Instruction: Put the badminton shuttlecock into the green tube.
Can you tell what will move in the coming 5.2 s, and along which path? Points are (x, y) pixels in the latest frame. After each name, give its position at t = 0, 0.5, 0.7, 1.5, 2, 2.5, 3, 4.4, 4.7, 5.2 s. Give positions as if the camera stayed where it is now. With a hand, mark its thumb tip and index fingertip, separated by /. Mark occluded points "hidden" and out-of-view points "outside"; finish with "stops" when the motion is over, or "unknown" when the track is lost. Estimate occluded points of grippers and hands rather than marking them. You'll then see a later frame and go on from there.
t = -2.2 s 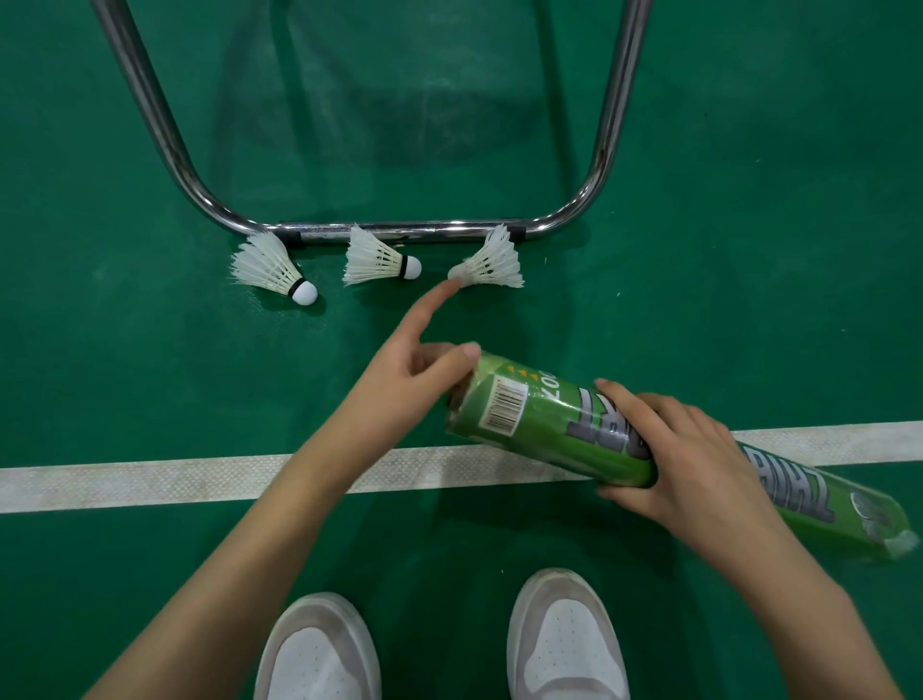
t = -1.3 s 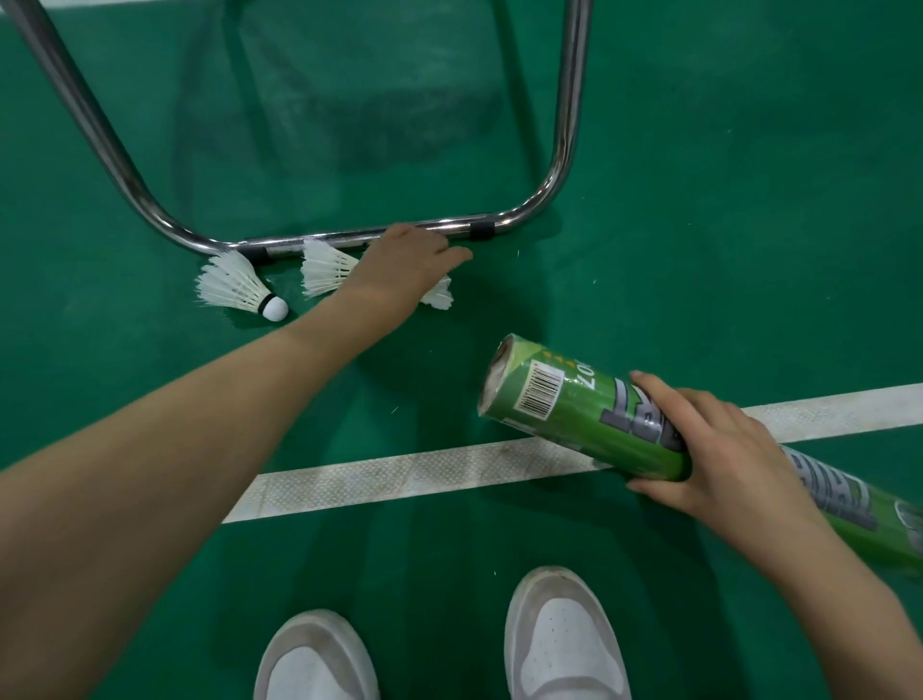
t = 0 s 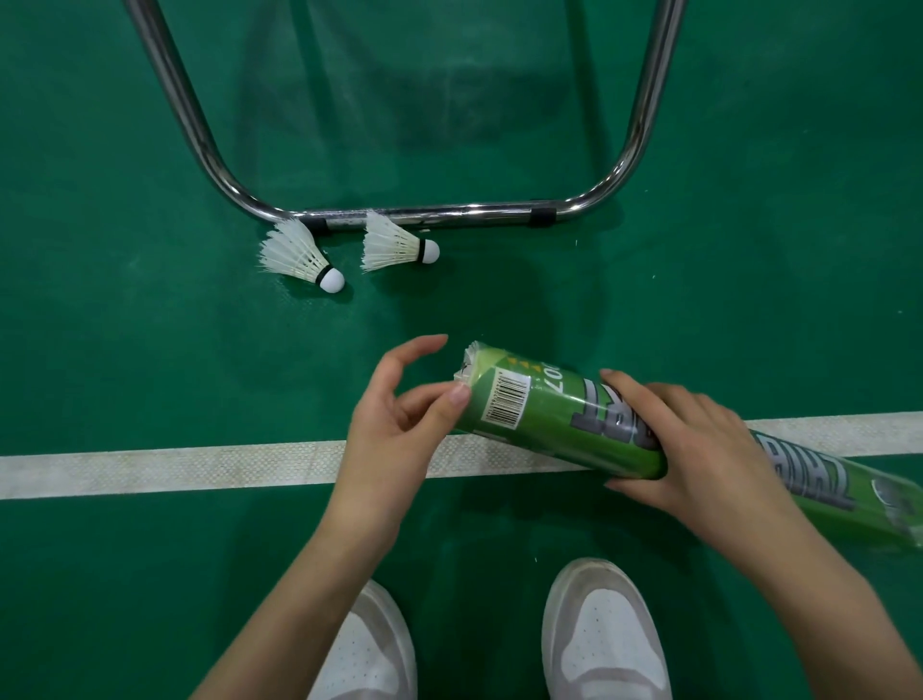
green shuttlecock tube: (692, 449) (670, 439) (667, 439) (672, 409) (673, 415) (693, 421) (641, 436) (640, 417) (636, 415) (630, 416)
white shuttlecock with black band: (397, 245) (397, 245) (397, 245) (397, 245) (405, 259) (396, 359) hidden hidden hidden hidden
white shuttlecock with black band: (301, 257) (301, 257) (301, 257) (301, 257) (301, 257) (301, 257) (301, 257) (301, 257) (309, 259) (347, 301)
left hand: (471, 389)/(452, 337) (520, 429)/(476, 316) (532, 435)/(493, 306) (377, 281)/(351, 223) (394, 270)/(351, 210) (376, 362)/(331, 298) (471, 447)/(418, 330) (330, 316)/(336, 283) (293, 263)/(275, 221) (332, 300)/(304, 266)
right hand: (606, 502)/(606, 373) (592, 496)/(586, 371) (587, 499)/(581, 374) (587, 450)/(585, 326) (588, 453)/(587, 329) (602, 457)/(600, 338) (572, 504)/(554, 381) (569, 487)/(552, 351) stops

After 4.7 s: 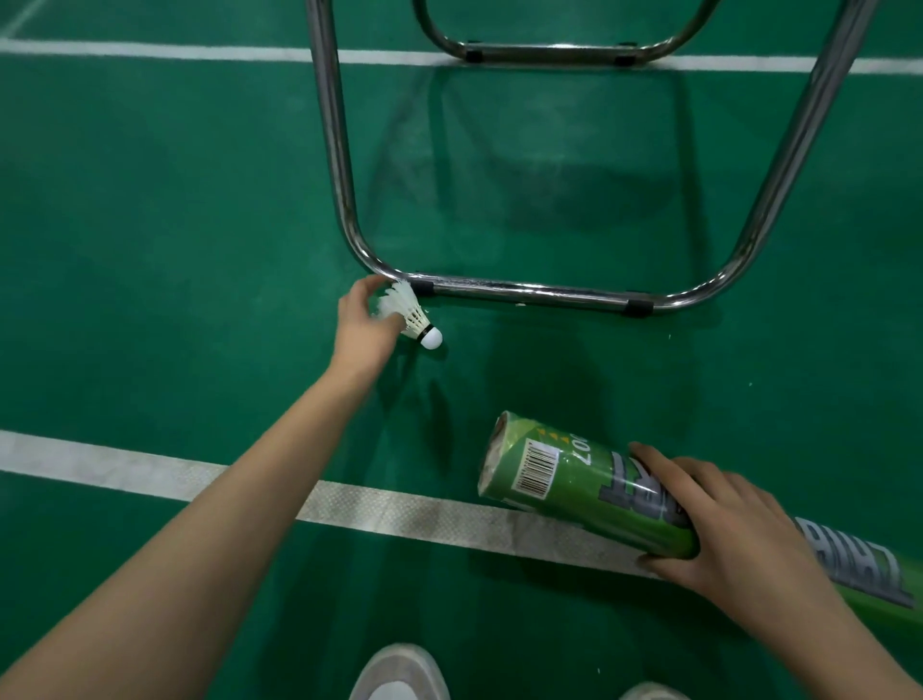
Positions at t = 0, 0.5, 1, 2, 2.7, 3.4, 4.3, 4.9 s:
green shuttlecock tube: (721, 530) (715, 530) (741, 540) (713, 551) (691, 524) outside hidden hidden
white shuttlecock with black band: (408, 315) (435, 358) (463, 443) hidden hidden hidden hidden hidden
left hand: (395, 317)/(385, 278) (422, 355)/(403, 321) (441, 446)/(423, 383) (534, 548)/(504, 426) (524, 497)/(489, 369) unknown
right hand: (642, 603)/(637, 450) (637, 598)/(632, 445) (658, 600)/(656, 452) (632, 624)/(615, 473) (616, 590)/(607, 444) (655, 448)/(793, 167) unknown

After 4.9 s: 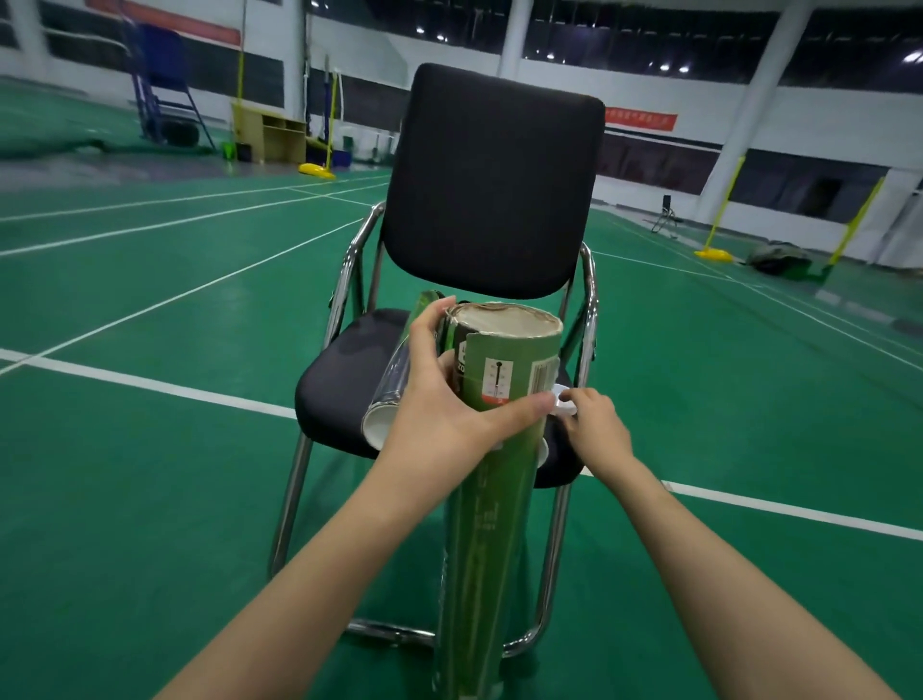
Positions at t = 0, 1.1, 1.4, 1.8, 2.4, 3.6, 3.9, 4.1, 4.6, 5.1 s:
green shuttlecock tube: (486, 520) (486, 655) outside outside outside outside outside outside outside outside
white plastic tube cap: (564, 400) (547, 432) (529, 527) (500, 618) (497, 647) (493, 676) (494, 681) (497, 684) (495, 673) (502, 662)
left hand: (548, 405)/(465, 295) (573, 565)/(508, 419) (566, 662)/(514, 499) outside/(496, 592) outside/(495, 603) (468, 677)/(484, 615) (476, 671)/(488, 610) (480, 675)/(494, 617) (496, 691)/(501, 624) (505, 688)/(505, 620)
right hand: (565, 408)/(562, 396) (565, 456)/(566, 460) (540, 562)/(529, 551) (512, 646)/(501, 638) outside/(486, 679) outside/(480, 618) outside/(477, 628) outside/(485, 625) (483, 699)/(497, 614) (501, 692)/(501, 616)

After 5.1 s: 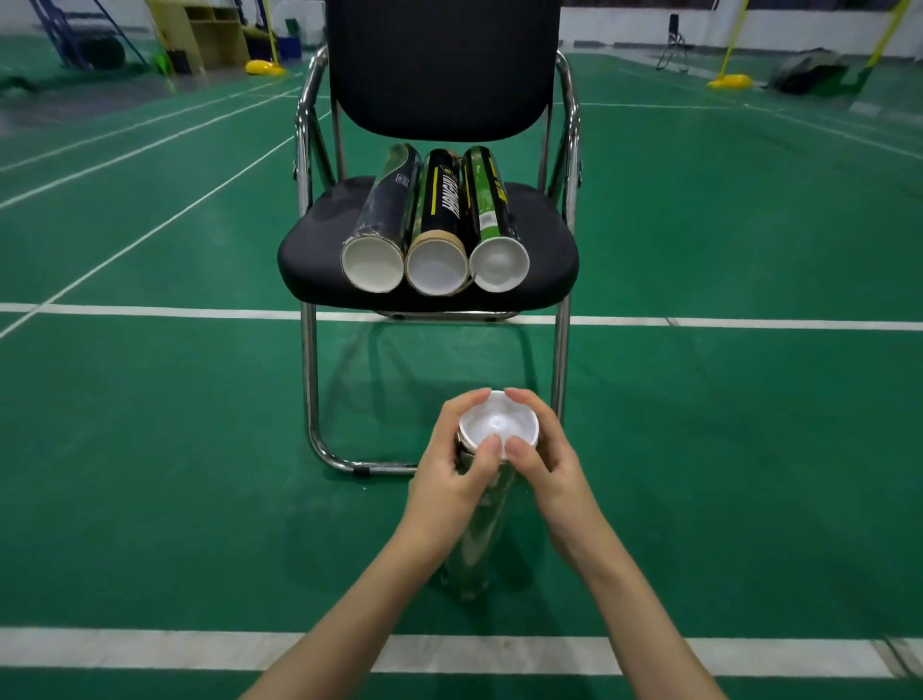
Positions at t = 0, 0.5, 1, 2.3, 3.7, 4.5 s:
green shuttlecock tube: (480, 522) (479, 523) (480, 525) (477, 533) (267, 190) (329, 190)
white plastic tube cap: (498, 423) (489, 432) (493, 439) (490, 437) (276, 274) (316, 267)
left hand: (502, 439)/(498, 395) (475, 431)/(489, 405) (466, 421)/(490, 404) (502, 430)/(497, 405) (295, 275)/(279, 188) (321, 265)/(315, 212)
right hand: (498, 442)/(497, 397) (517, 424)/(495, 409) (506, 409)/(495, 382) (475, 458)/(483, 410) (266, 281)/(276, 220) (395, 304)/(401, 248)

